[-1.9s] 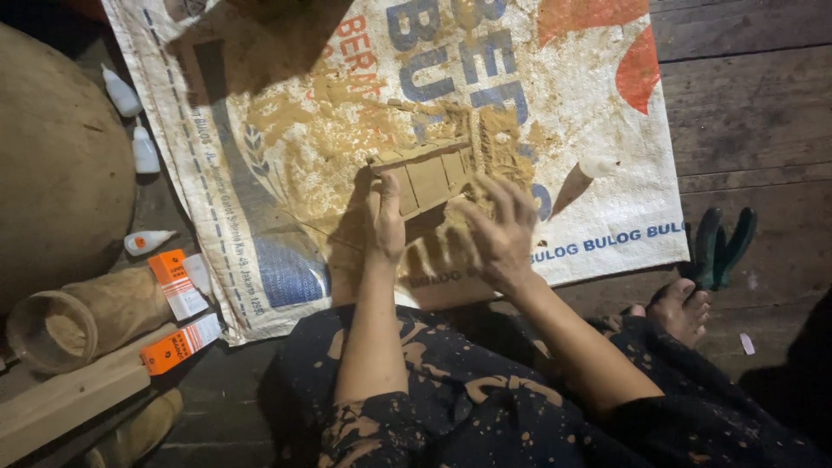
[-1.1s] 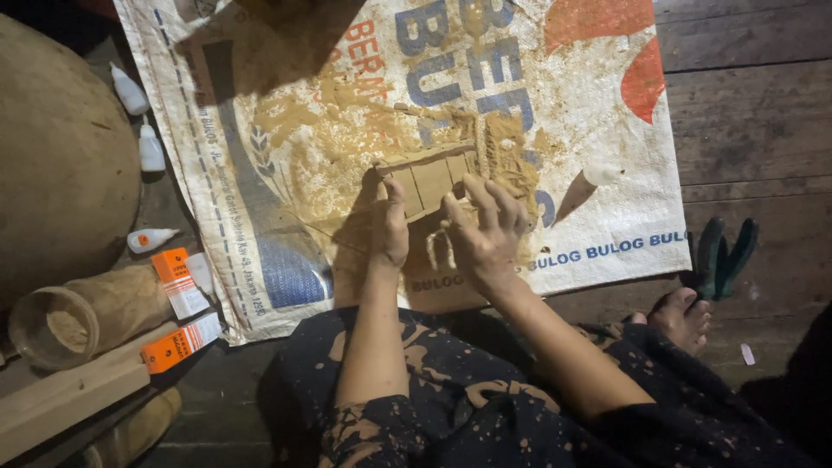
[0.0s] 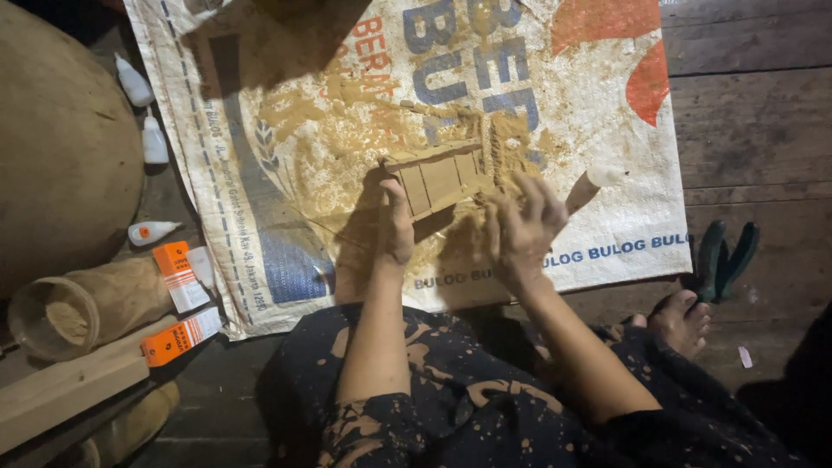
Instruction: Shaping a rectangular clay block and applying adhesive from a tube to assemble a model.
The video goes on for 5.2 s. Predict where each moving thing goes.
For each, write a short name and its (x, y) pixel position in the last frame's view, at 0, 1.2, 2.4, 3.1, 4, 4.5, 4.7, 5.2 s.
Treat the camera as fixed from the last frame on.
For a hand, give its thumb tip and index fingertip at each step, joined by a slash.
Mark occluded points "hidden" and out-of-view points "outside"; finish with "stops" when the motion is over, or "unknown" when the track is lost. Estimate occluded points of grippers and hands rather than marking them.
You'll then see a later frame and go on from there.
left hand: (392, 167)/(400, 147) (386, 168)/(408, 143) (378, 179)/(404, 142) (377, 192)/(394, 161) (382, 196)/(398, 157) (385, 188)/(407, 152) (389, 194)/(404, 160) (393, 164)/(416, 140)
right hand: (485, 201)/(487, 197) (446, 212)/(425, 211) (480, 188)/(490, 200) (437, 232)/(409, 219) (491, 206)/(461, 182) (495, 194)/(476, 183) (494, 179)/(477, 161) (480, 212)/(446, 200)

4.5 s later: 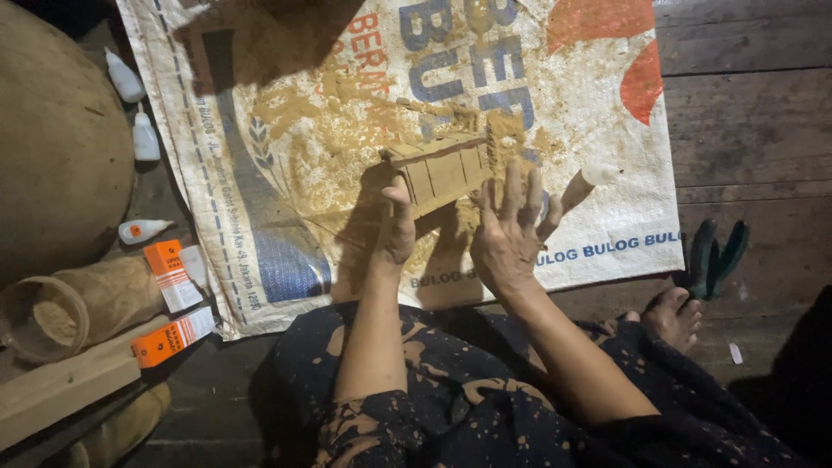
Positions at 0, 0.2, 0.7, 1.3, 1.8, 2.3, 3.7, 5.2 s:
left hand: (383, 187)/(404, 151) (387, 192)/(402, 158) (392, 162)/(414, 139) (387, 172)/(412, 140) (374, 183)/(403, 158) (370, 189)/(402, 159) (398, 172)/(420, 158) (398, 184)/(393, 167)
right hand: (493, 193)/(474, 182) (492, 178)/(475, 160) (477, 211)/(444, 198) (453, 226)/(425, 213) (495, 207)/(491, 210) (435, 214)/(435, 222) (433, 193)/(439, 179) (448, 219)/(426, 208)

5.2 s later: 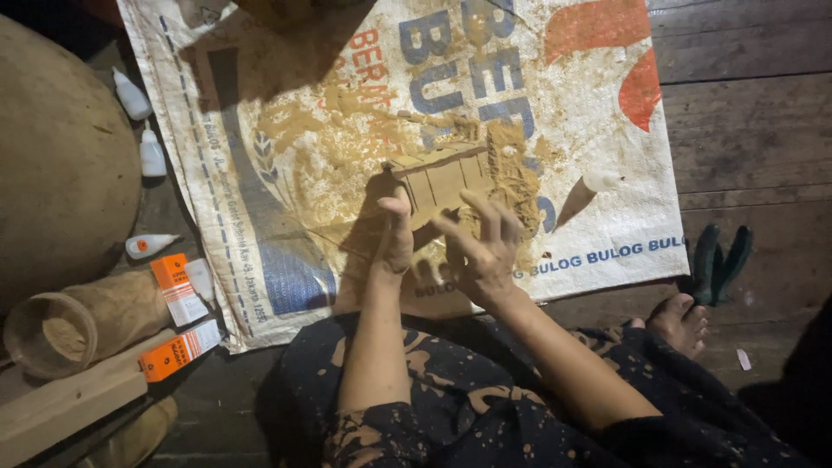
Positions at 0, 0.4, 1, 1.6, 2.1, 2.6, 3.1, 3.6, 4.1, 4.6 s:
left hand: (401, 194)/(396, 178) (382, 207)/(405, 175) (384, 189)/(405, 157) (388, 209)/(407, 183) (391, 208)/(404, 184) (389, 202)/(405, 183) (389, 179)/(410, 154) (372, 208)/(401, 176) (378, 194)/(413, 156) (374, 196)/(402, 176)
right hand: (451, 228)/(429, 218) (504, 203)/(502, 197) (501, 205)/(503, 207) (482, 192)/(507, 165) (493, 186)/(507, 166) (459, 220)/(462, 195) (465, 226)/(465, 219) (513, 203)/(513, 205) (432, 212)/(440, 199) (438, 195)/(444, 192)

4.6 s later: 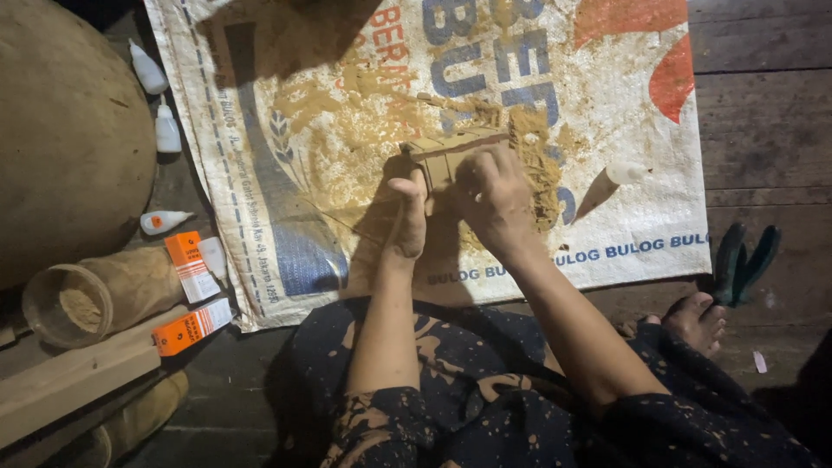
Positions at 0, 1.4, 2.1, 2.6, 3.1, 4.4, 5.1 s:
left hand: (392, 179)/(418, 160) (407, 159)/(426, 137) (398, 174)/(418, 144) (402, 177)/(432, 161) (409, 184)/(439, 157) (396, 171)/(434, 148) (424, 179)/(439, 167)
right hand: (455, 181)/(462, 178) (446, 222)/(439, 205) (489, 205)/(488, 200) (519, 223)/(518, 218) (459, 212)/(462, 209) (469, 187)/(474, 178) (533, 188)/(541, 191)

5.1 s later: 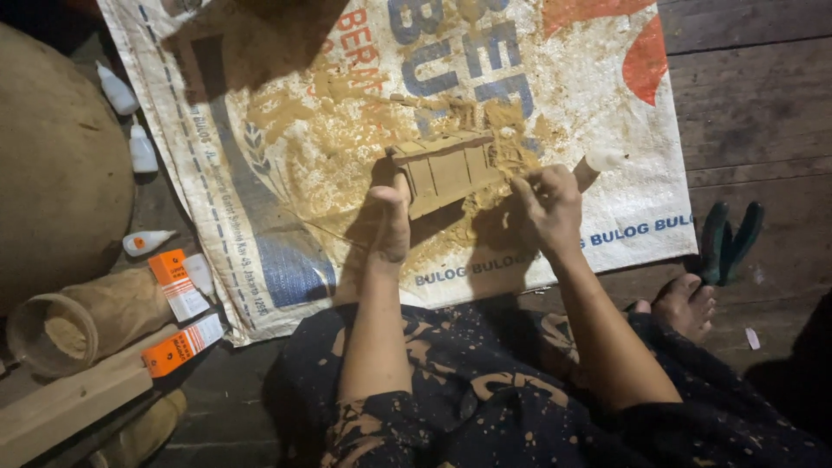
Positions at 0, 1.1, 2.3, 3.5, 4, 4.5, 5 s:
left hand: (398, 182)/(418, 168) (393, 177)/(421, 145) (381, 191)/(412, 166) (386, 171)/(417, 151) (370, 188)/(415, 158) (399, 179)/(421, 158) (372, 196)/(403, 157)
right hand: (515, 181)/(523, 184) (497, 174)/(501, 153) (435, 228)/(430, 201) (422, 196)/(417, 146) (469, 160)/(480, 142) (622, 185)/(657, 157) (581, 155)/(593, 144)

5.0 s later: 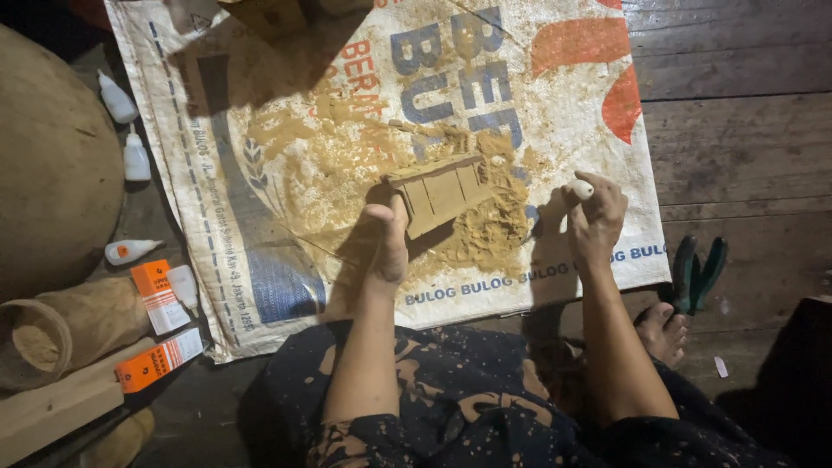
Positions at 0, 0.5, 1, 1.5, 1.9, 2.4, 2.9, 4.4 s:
small white glue bottle: (581, 191) (488, 224) (445, 248) (456, 245) (453, 242) (439, 250) (433, 252) (432, 255)
left hand: (368, 215)/(399, 180) (377, 210)/(412, 182) (385, 192)/(421, 206) (399, 188)/(434, 188) (391, 176)/(421, 168) (371, 191)/(412, 182) (373, 189)/(413, 171) (381, 199)/(412, 177)
right hand: (566, 185)/(577, 176) (479, 236)/(488, 217) (461, 252)/(456, 241) (454, 247)/(454, 237) (461, 245)/(458, 239) (455, 250)/(451, 245) (450, 253)/(446, 248) (447, 255)/(438, 252)

